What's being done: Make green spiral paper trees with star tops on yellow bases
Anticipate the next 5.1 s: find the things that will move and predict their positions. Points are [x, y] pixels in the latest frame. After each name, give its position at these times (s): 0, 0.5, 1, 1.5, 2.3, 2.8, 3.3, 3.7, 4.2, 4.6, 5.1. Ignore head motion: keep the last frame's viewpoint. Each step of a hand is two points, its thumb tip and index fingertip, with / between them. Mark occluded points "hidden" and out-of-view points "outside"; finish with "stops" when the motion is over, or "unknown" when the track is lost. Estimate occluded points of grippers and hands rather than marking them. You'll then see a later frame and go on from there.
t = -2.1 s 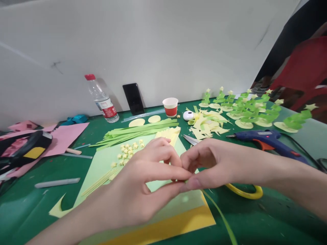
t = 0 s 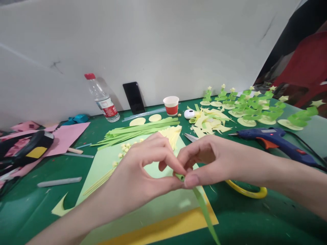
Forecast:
curled green paper strip: [190, 184] [183, 181] [189, 185] [188, 187] [182, 180] [181, 180] [180, 178] [186, 176] [180, 175] [195, 193] [188, 194]
left hand: [185, 177]/[181, 189] [185, 179]/[187, 189] [184, 178]/[180, 187] [191, 187]/[189, 194] [186, 179]/[180, 187] [186, 179]/[180, 188] [190, 177]/[178, 187] [184, 169]/[184, 178] [188, 176]/[182, 186] [192, 190]/[194, 202] [189, 193]/[190, 203]
right hand: [177, 188]/[179, 188] [180, 192]/[180, 189] [181, 191]/[180, 188] [180, 195]/[184, 195] [183, 193]/[182, 188] [180, 193]/[182, 189] [177, 190]/[181, 187] [180, 183]/[179, 183] [181, 187]/[185, 186] [187, 202]/[188, 199] [176, 198]/[181, 203]

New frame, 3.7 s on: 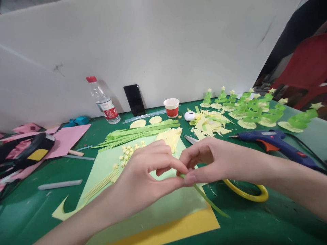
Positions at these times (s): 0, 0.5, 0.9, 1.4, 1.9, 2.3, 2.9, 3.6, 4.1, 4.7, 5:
curled green paper strip: [187, 180] [181, 179] [196, 197] [190, 198] [191, 200] [192, 203] [184, 200] [183, 201] [182, 201] [183, 201] [179, 198]
left hand: [185, 172]/[185, 182] [189, 179]/[183, 189] [193, 194]/[196, 206] [190, 196]/[191, 207] [193, 198]/[192, 207] [191, 201]/[190, 206] [191, 205]/[189, 208] [190, 204]/[184, 210] [191, 202]/[183, 212] [186, 203]/[187, 209] [186, 200]/[176, 205]
right hand: [181, 187]/[180, 186] [182, 191]/[186, 190] [188, 206]/[189, 202] [177, 201]/[182, 207] [179, 202]/[183, 206] [179, 202]/[185, 206] [179, 204]/[183, 206] [180, 210]/[186, 208] [181, 211]/[184, 206] [182, 210]/[185, 206] [178, 210]/[181, 203]

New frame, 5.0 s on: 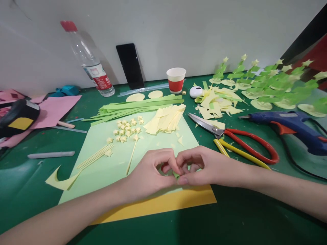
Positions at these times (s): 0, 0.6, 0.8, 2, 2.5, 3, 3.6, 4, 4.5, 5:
curled green paper strip: [176, 175] [182, 165] [178, 159] [178, 160] [180, 165] [172, 152] [190, 151] [186, 148] [183, 155] [178, 147]
left hand: [184, 178]/[174, 182] [185, 166]/[189, 164] [178, 160]/[184, 160] [180, 161]/[185, 166] [183, 166]/[188, 168] [177, 151]/[179, 157] [167, 138]/[172, 128] [170, 143]/[179, 143] [188, 158]/[184, 157] [184, 150]/[177, 155]
right hand: [176, 188]/[179, 181] [178, 171]/[180, 175] [175, 165]/[177, 169] unknown

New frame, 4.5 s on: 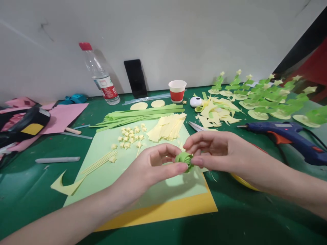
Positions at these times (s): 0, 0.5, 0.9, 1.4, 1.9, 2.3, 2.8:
curled green paper strip: [184, 161] [180, 154] [182, 158] [197, 144] [182, 169] [177, 151] [178, 162]
left hand: [188, 164]/[185, 163] [185, 157]/[179, 161] [189, 165]/[180, 168] [171, 144]/[164, 139] [191, 169]/[196, 171] [176, 156]/[179, 162] [181, 164]/[186, 164]
right hand: [185, 162]/[183, 157] [198, 155]/[194, 167] [203, 158]/[198, 171] [214, 143]/[212, 155] [198, 160]/[193, 171] [193, 147]/[198, 154] [186, 170]/[176, 156]

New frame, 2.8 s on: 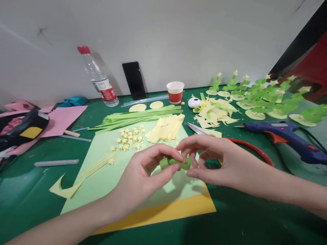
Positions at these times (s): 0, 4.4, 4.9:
curled green paper strip: [175, 163] [172, 182] [170, 174]
left hand: [178, 165]/[183, 165] [181, 167]/[184, 186] [177, 160]/[187, 179]

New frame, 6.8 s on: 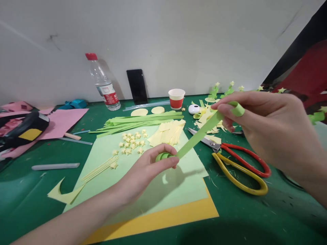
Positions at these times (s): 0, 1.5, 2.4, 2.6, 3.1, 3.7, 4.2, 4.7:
curled green paper strip: [197, 137] [196, 163] [176, 171] [172, 169] [184, 166] [193, 160] [184, 166] [212, 138]
left hand: [182, 157]/[175, 162] [188, 164]/[183, 168] [179, 164]/[179, 171] [177, 164]/[178, 172] [174, 162]/[177, 168] [163, 152]/[170, 148] [152, 143]/[165, 134] [129, 122]/[135, 119]
right hand: [213, 111]/[209, 113] [197, 153]/[178, 166] [256, 86]/[224, 108] [184, 158]/[189, 161] [187, 162]/[186, 173] [192, 161]/[200, 172] [184, 175]/[190, 181] [211, 146]/[223, 151]

